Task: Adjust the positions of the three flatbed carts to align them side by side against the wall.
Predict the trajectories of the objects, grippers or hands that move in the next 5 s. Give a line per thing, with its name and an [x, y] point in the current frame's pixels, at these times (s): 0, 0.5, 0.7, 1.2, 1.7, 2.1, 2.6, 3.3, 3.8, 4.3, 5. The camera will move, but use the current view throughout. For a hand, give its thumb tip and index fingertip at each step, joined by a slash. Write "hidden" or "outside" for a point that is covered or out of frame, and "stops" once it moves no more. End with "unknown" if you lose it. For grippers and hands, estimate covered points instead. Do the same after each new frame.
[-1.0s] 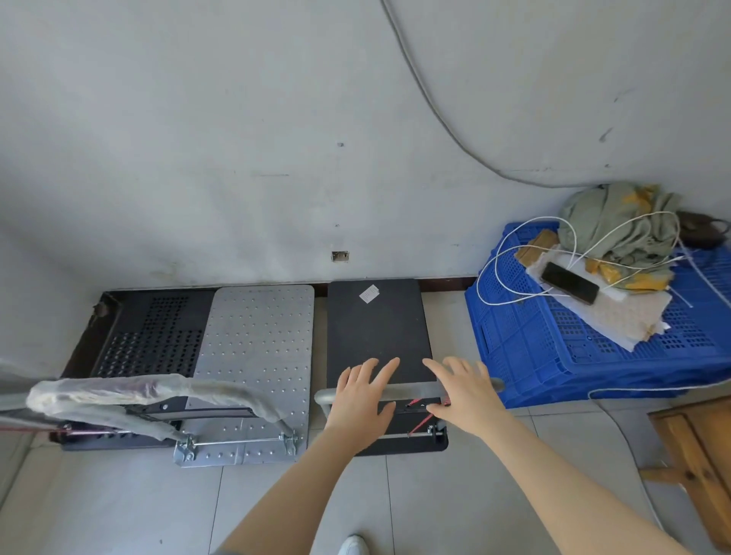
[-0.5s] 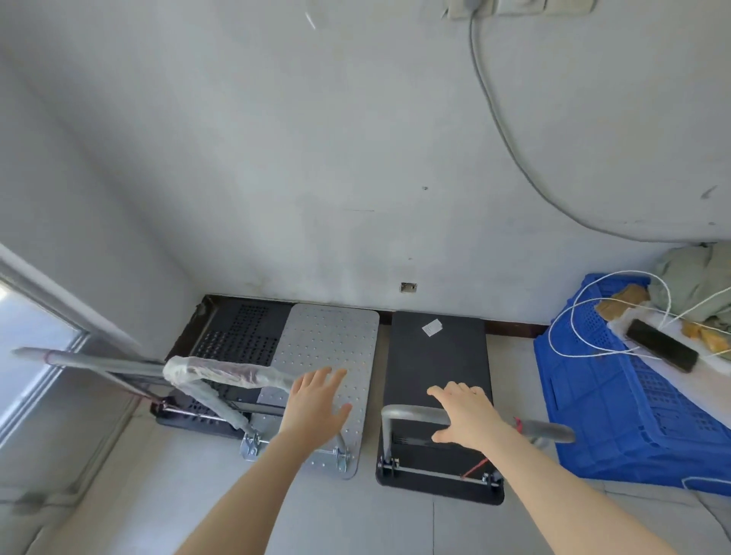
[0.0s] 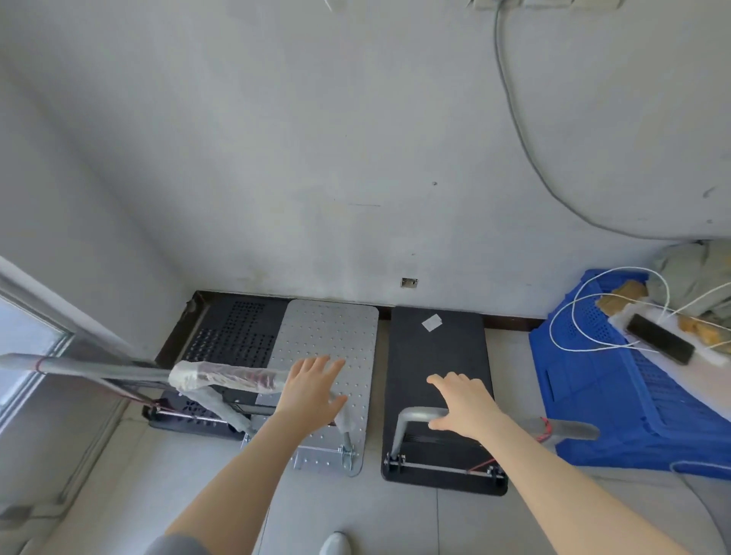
left hand: [348, 391]/[344, 353] [323, 394]/[319, 374] [322, 388]/[313, 383] [327, 388]/[315, 384] [327, 388]/[315, 385] [327, 387]/[314, 384] [326, 376]/[325, 340] [112, 353]/[116, 333] [109, 370]/[105, 366] [107, 376]/[101, 376] [102, 364]/[94, 364]
right hand: [429, 419]/[427, 376] [400, 426]/[415, 401] [398, 411]/[413, 412] [386, 408]/[394, 406] [396, 412]/[406, 410] [400, 406]/[410, 400] [378, 405]/[392, 374] [184, 377]/[208, 344] [174, 371]/[207, 367] stops

